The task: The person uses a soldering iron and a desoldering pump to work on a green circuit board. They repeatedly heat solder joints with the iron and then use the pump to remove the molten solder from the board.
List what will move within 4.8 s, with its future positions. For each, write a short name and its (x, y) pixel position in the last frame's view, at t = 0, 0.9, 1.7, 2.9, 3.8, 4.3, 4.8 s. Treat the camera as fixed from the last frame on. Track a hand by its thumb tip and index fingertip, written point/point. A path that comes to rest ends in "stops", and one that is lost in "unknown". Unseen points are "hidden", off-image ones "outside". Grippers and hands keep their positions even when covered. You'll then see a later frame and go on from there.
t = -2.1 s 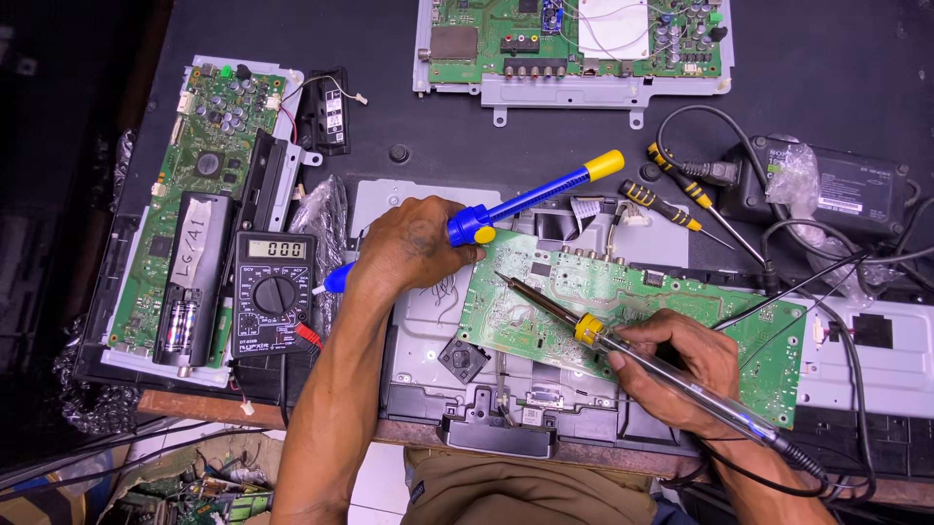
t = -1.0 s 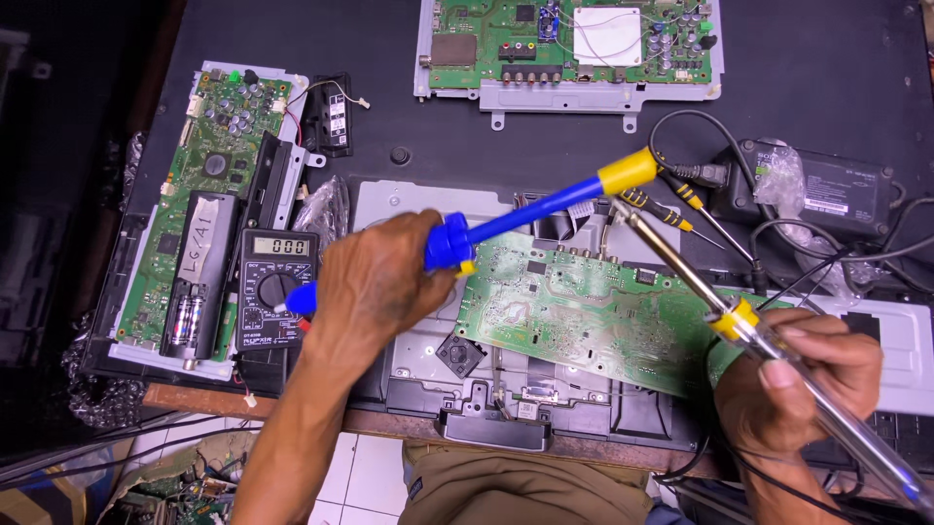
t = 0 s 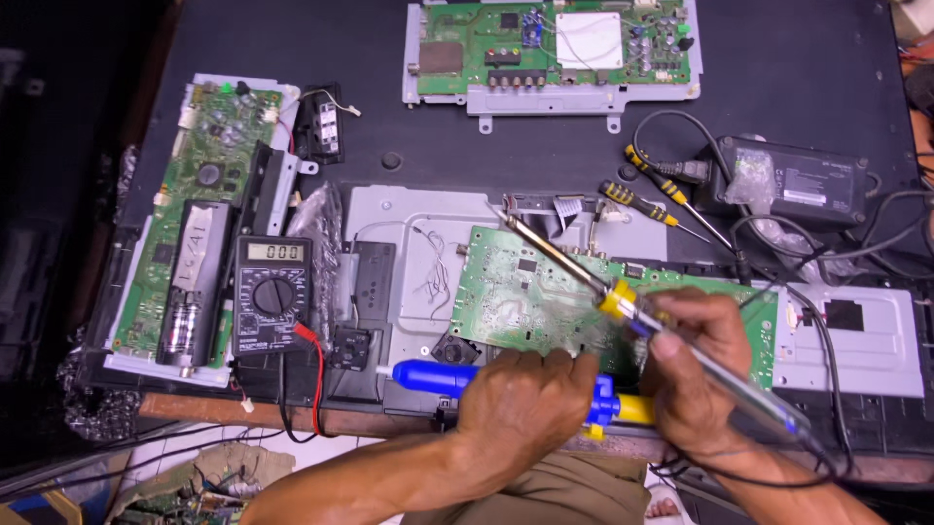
blue and yellow desoldering pump: (584, 397) (386, 179) (413, 178) (420, 187) stops
soldering iron with yellow collar: (652, 328) (623, 341) (601, 340) (613, 324) stops
left hand: (569, 359)/(568, 387) (395, 209)/(410, 141) (424, 201)/(433, 140) (432, 215)/(441, 150) (423, 210)/(435, 149) stops
right hand: (660, 335)/(663, 311) (605, 338)/(616, 323) (585, 337)/(596, 326) (602, 325)/(611, 309) stops

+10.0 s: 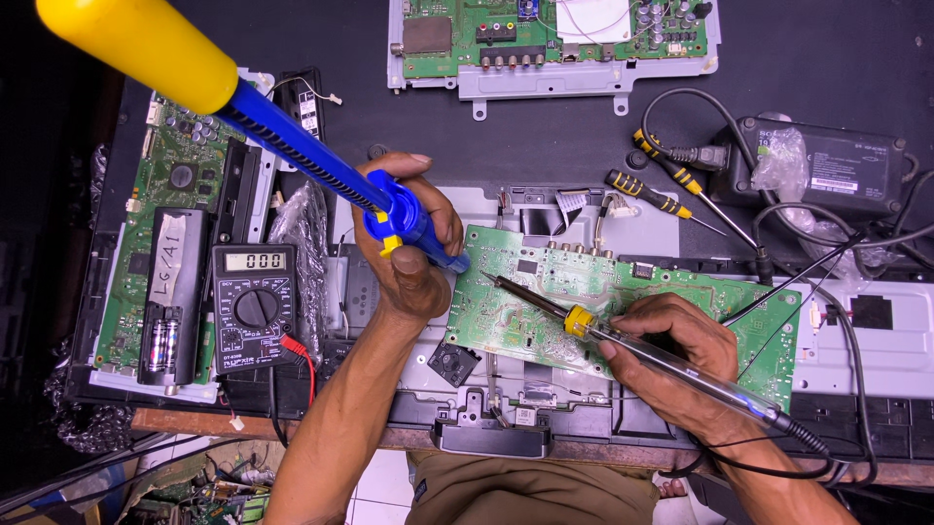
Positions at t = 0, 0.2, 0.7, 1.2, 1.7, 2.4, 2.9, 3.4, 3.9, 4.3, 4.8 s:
blue and yellow desoldering pump: (393, 214) (392, 214) (392, 214) (393, 214) (393, 215) (395, 217) (390, 220) (394, 218) (402, 215) (417, 226) (373, 275)
soldering iron with yellow collar: (619, 340) (619, 340) (619, 341) (619, 340) (620, 341) (620, 341) (617, 341) (616, 340) (616, 340) (615, 340) (742, 331)
left hand: (404, 260)/(416, 174) (404, 260)/(416, 174) (403, 259)/(417, 175) (404, 260)/(417, 175) (404, 261)/(416, 174) (407, 263)/(418, 175) (393, 266)/(408, 179) (398, 266)/(418, 178) (404, 264)/(426, 175) (427, 280)/(441, 195) (373, 355)/(393, 226)
right hand: (603, 346)/(616, 330) (604, 344)/(616, 331) (603, 346)/(616, 329) (603, 345)/(617, 330) (604, 345)/(615, 331) (604, 344)/(616, 331) (600, 342)/(614, 331) (599, 343)/(612, 332) (600, 343)/(613, 332) (599, 345)/(610, 332) (736, 326)/(764, 316)

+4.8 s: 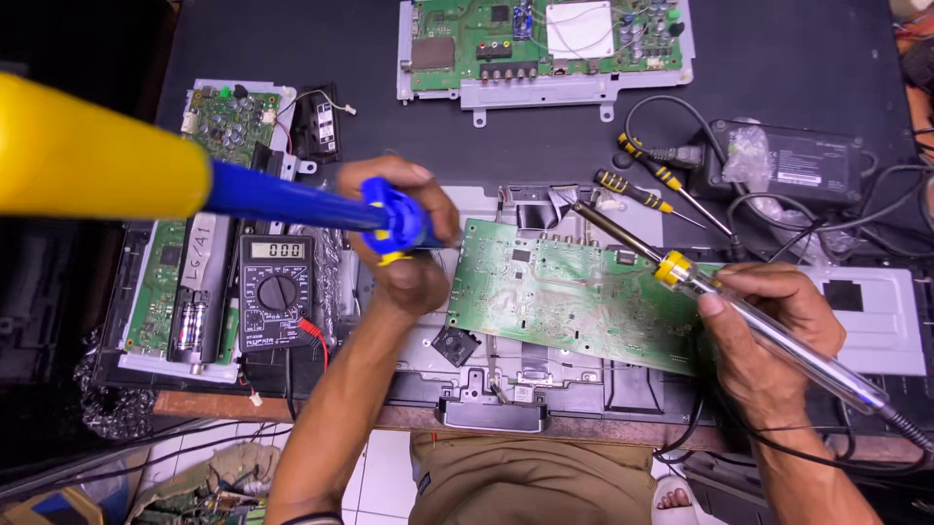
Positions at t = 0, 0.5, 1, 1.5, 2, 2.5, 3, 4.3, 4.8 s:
blue and yellow desoldering pump: (395, 220) (541, 333) (560, 390) (578, 411) (485, 399) (373, 133) (403, 159) stops
soldering iron with yellow collar: (715, 298) (793, 276) (706, 308) (621, 308) (668, 276) (612, 313) (601, 310) stops
left hand: (397, 275)/(410, 187) (554, 323)/(535, 316) (542, 356)/(545, 360) (574, 379)/(584, 374) (516, 422)/(498, 387) (384, 136)/(395, 103) (414, 174)/(420, 129) (421, 183)/(423, 140) (418, 184)/(420, 139)
right hand: (709, 293)/(733, 284) (830, 296)/(834, 271) (743, 329)/(746, 296) (630, 318)/(628, 291) (657, 271)/(667, 253) (600, 308)/(612, 302) (594, 308)/(604, 300) (587, 309)/(597, 299) (586, 312)/(597, 299)

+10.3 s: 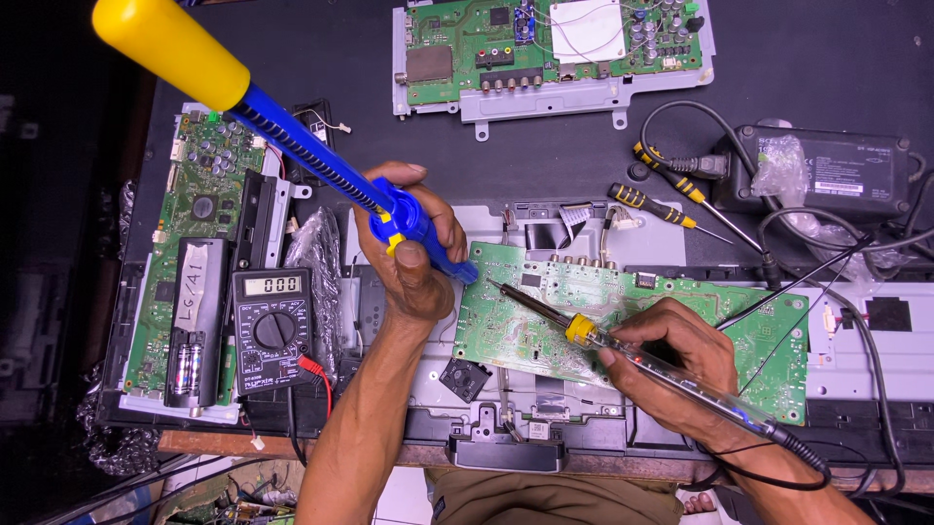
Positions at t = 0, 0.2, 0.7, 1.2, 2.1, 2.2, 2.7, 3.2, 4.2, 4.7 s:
blue and yellow desoldering pump: (397, 219) (397, 219) (384, 226) (397, 224) (447, 268) (432, 280) (429, 220) (441, 242) (405, 215) (410, 210)
soldering iron with yellow collar: (620, 353) (621, 353) (621, 352) (621, 352) (691, 357) (710, 359) (802, 277) (786, 245) (813, 234) (745, 285)
left hand: (409, 248)/(413, 183) (409, 248)/(413, 183) (387, 257)/(395, 190) (400, 255)/(410, 187) (486, 310)/(473, 240) (461, 317)/(447, 247) (467, 228)/(442, 222) (485, 272)/(460, 246) (481, 236)/(435, 204) (481, 233)/(438, 198)
right hand: (604, 352)/(615, 338) (604, 352)/(616, 339) (603, 350)/(615, 338) (605, 350)/(616, 339) (674, 346)/(691, 343) (697, 344)/(716, 339) (895, 297)/(818, 253) (918, 268)/(794, 227) outside/(824, 212) (859, 329)/(755, 254)

